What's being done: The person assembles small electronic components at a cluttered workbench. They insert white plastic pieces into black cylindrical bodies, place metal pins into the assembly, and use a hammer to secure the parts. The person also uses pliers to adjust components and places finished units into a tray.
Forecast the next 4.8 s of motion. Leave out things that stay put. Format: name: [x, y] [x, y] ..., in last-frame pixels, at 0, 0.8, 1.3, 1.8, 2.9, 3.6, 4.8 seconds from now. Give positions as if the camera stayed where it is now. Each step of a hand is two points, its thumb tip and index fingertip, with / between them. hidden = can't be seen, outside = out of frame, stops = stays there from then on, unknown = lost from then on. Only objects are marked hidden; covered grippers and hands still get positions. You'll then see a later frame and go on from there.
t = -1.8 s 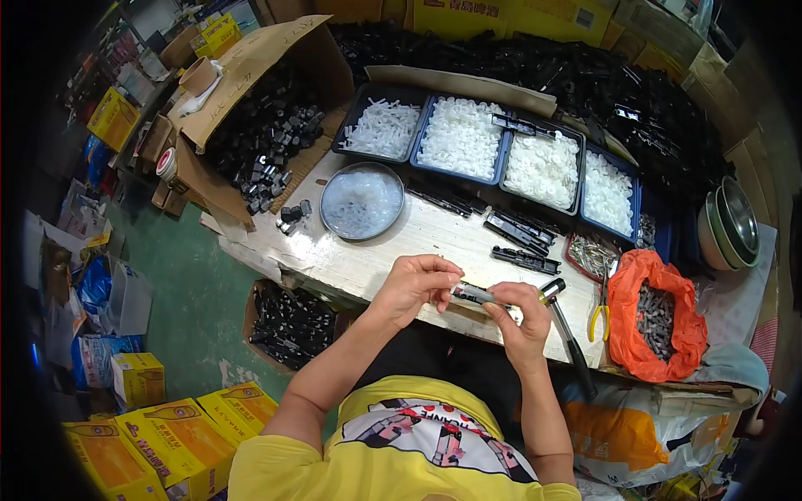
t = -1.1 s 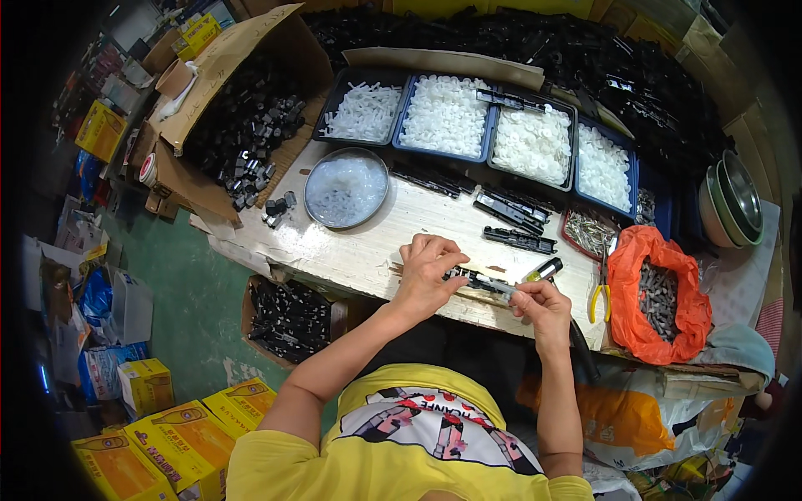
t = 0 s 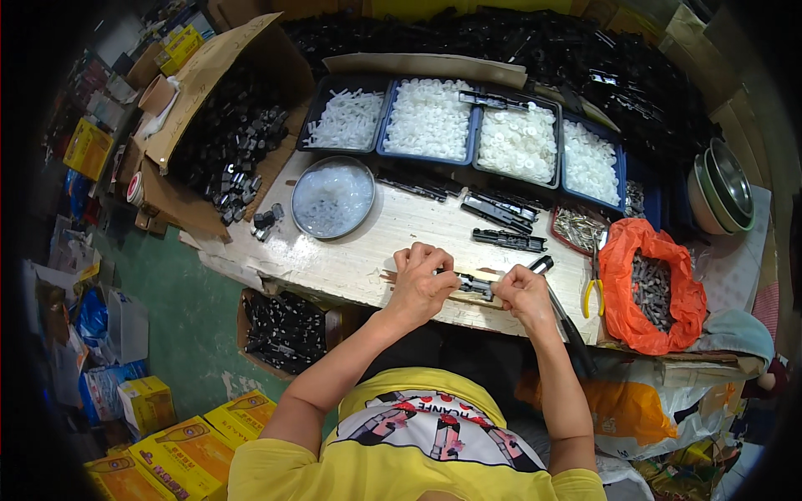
yellow-faced hammer with black handle: [563, 318] [563, 318] [563, 318] [563, 318] [547, 315] [528, 339] [511, 318]
black plastic housing cover: [493, 100] [493, 100] [526, 101] [436, 276] [467, 281] [463, 284] [451, 277]
black plastic housing half: [471, 284] [466, 285] [470, 285] [437, 279] [467, 285] [463, 288] [451, 281]
left hand: [451, 287]/[452, 288] [448, 287]/[451, 288] [453, 289]/[456, 277] [410, 286]/[408, 266] [421, 285]/[457, 282] [432, 288]/[461, 283] [426, 282]/[441, 248]
right hand: [492, 286]/[502, 291] [515, 153]/[513, 148] [535, 117]/[534, 97] [452, 288]/[453, 267] [542, 309]/[544, 293] [500, 314]/[510, 314] [478, 284]/[488, 283]

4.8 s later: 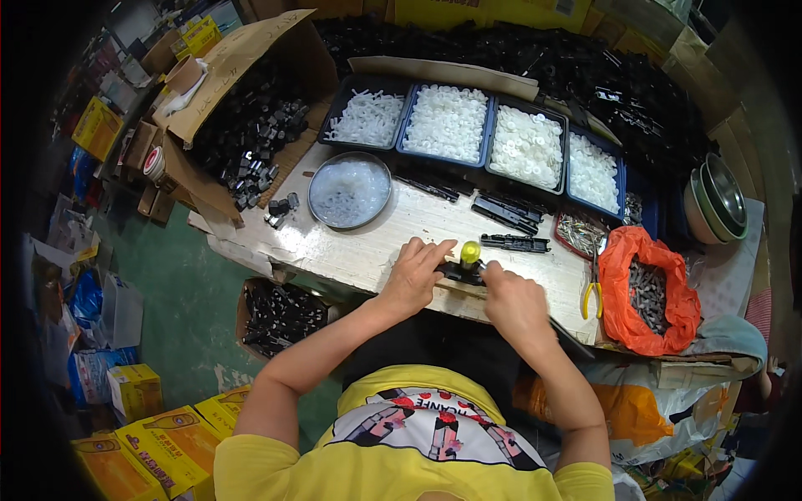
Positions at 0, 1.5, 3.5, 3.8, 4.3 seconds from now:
yellow-faced hammer with black handle: [520, 304] [555, 309] [556, 301] stops
yellow-handled pliers: [593, 284] [593, 284] [508, 304] [495, 304] [513, 312]
black plastic housing cover: [460, 272] [479, 281] [442, 283] [441, 288] [437, 291]
black plastic housing half: [460, 276] [479, 283] [442, 285] [441, 289] [437, 292]
left hand: [435, 277]/[452, 243] [462, 288]/[472, 270] [449, 288]/[456, 276] [449, 293]/[455, 280] [448, 296]/[454, 282]
right hand: [486, 279]/[495, 279] [533, 288]/[539, 285] [505, 321]/[493, 319] [489, 328]/[488, 328] [501, 326]/[495, 325]

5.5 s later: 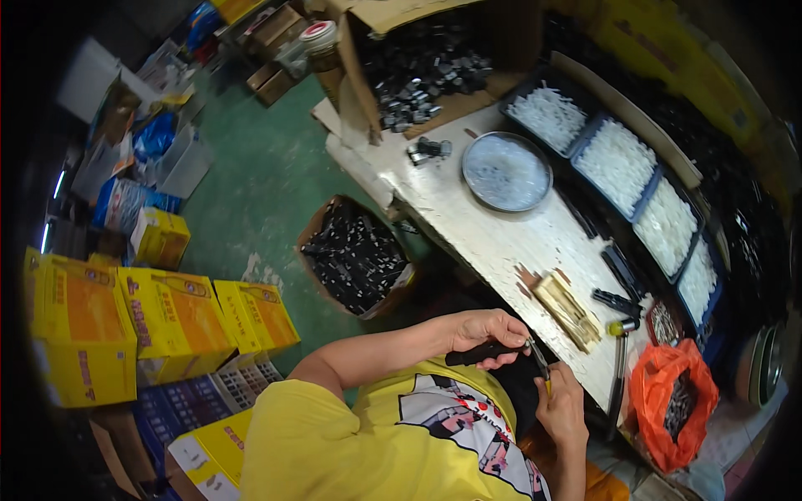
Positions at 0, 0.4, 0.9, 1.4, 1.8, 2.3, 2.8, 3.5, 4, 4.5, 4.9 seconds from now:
yellow-handled pliers: [544, 369] [598, 360] [655, 360] [652, 375] stops
left hand: [524, 341]/[526, 350] [397, 296]/[398, 290] [350, 295]/[345, 276] [385, 223]/[386, 211] [661, 355]/[656, 343] [684, 348]/[677, 346] [677, 343]/[679, 341] [663, 362]/[665, 363] [676, 366]/[682, 350] [670, 357]/[668, 362] [675, 352]/[678, 349]
right hand: [537, 380]/[546, 373] [591, 365]/[598, 363] [640, 364]/[644, 370] [654, 365]/[661, 375] [646, 371]/[658, 371] [657, 379]/[665, 386] [653, 385]/[652, 387] [648, 393]/[652, 391] [635, 387]/[640, 384] stops

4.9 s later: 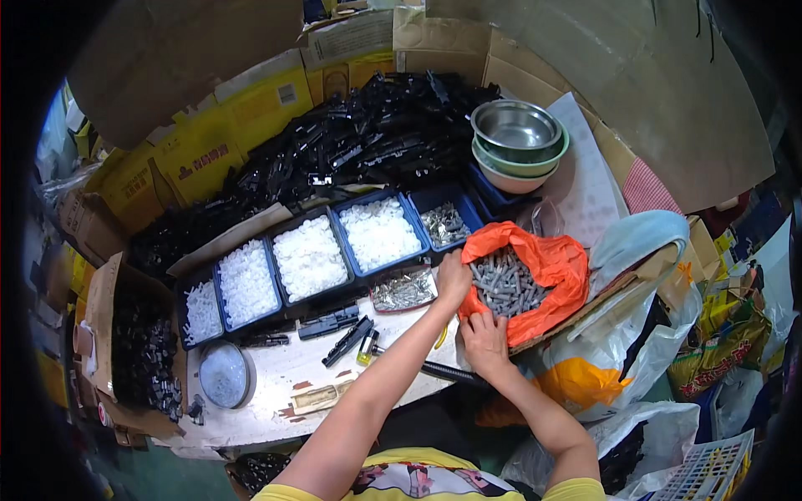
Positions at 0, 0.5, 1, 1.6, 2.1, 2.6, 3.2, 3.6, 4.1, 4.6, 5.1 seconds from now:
black plastic housing half: hidden hidden hidden [263, 344] [263, 344] [263, 344] [269, 348] [318, 390] [312, 396] stops
small shiny metal cap: hidden hidden hidden hidden hidden hidden [204, 427] [207, 425] [225, 431] [296, 402] [297, 402]
left hand: [459, 262]/[461, 254] [461, 265]/[460, 254] [457, 284]/[460, 276] [321, 365]/[317, 359] [221, 427]/[217, 425] [203, 408]/[194, 407] [211, 425]/[207, 422] [222, 423]/[215, 421] [243, 425]/[234, 421] [314, 399]/[311, 388] [308, 396]/[305, 395]
right hand: [466, 333]/[464, 324] [473, 335]/[468, 324] [472, 285]/[469, 272] [488, 274]/[494, 258] [484, 257]/[489, 250] [349, 340]/[342, 336] [298, 344]/[296, 343] [357, 381]/[350, 380] [353, 392]/[349, 393] [359, 387]/[346, 390] [360, 389]/[346, 391]

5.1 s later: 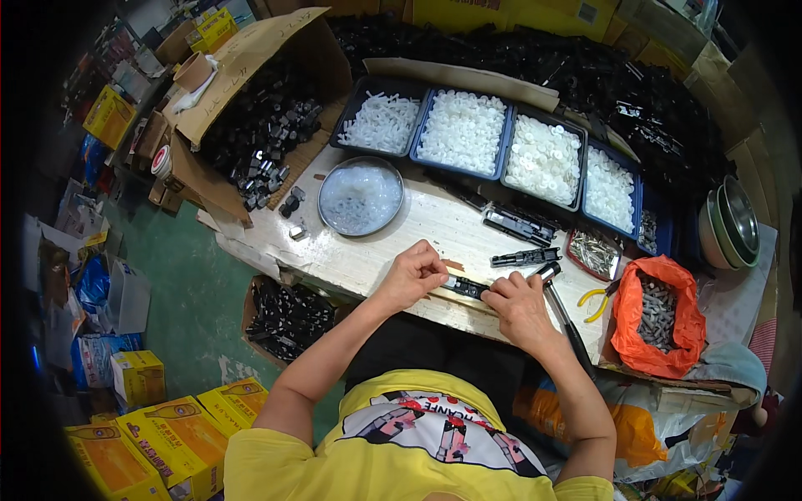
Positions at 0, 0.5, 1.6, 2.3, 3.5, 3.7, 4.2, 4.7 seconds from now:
black plastic housing half: [470, 288] [478, 291] [478, 291] hidden hidden [469, 285] [465, 284] [509, 292]
small white plastic gear: hidden hidden [464, 216] [475, 294] [474, 287] [477, 288] hidden hidden
left hand: [445, 278]/[444, 275] [486, 158]/[472, 153] [459, 209]/[462, 212] [475, 301]/[479, 289] [474, 295]/[477, 280] [460, 285]/[463, 269] [455, 282]/[460, 272] [521, 189]/[513, 181]
right hand: [502, 307]/[488, 299] [596, 260]/[599, 254] [600, 266]/[603, 266] [485, 284]/[491, 289] [480, 286]/[485, 284] [481, 287]/[484, 285] [474, 286]/[471, 281] [592, 263]/[596, 258]

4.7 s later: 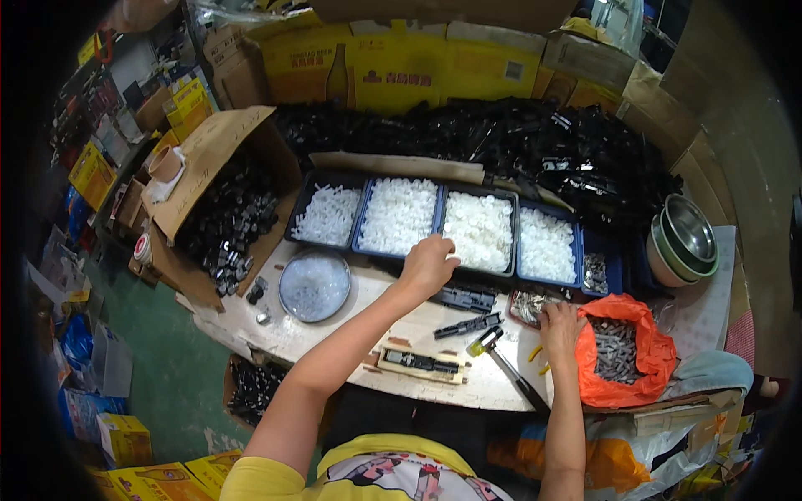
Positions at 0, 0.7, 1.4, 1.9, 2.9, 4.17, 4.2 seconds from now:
black plastic housing half: [422, 362] [422, 362] [422, 362] [415, 361] [404, 359] [440, 365] [440, 365]
left hand: [459, 263]/[452, 258] [461, 226]/[463, 222] [425, 368]/[427, 361] [422, 379]/[425, 374] [415, 370]/[418, 352] [542, 250]/[544, 242] [544, 248]/[547, 240]
right hand: [543, 318]/[547, 312] [541, 311]/[541, 308] [444, 356]/[443, 358] [434, 367]/[434, 368] [429, 365]/[428, 360] [533, 312]/[532, 306] [534, 312]/[533, 306]

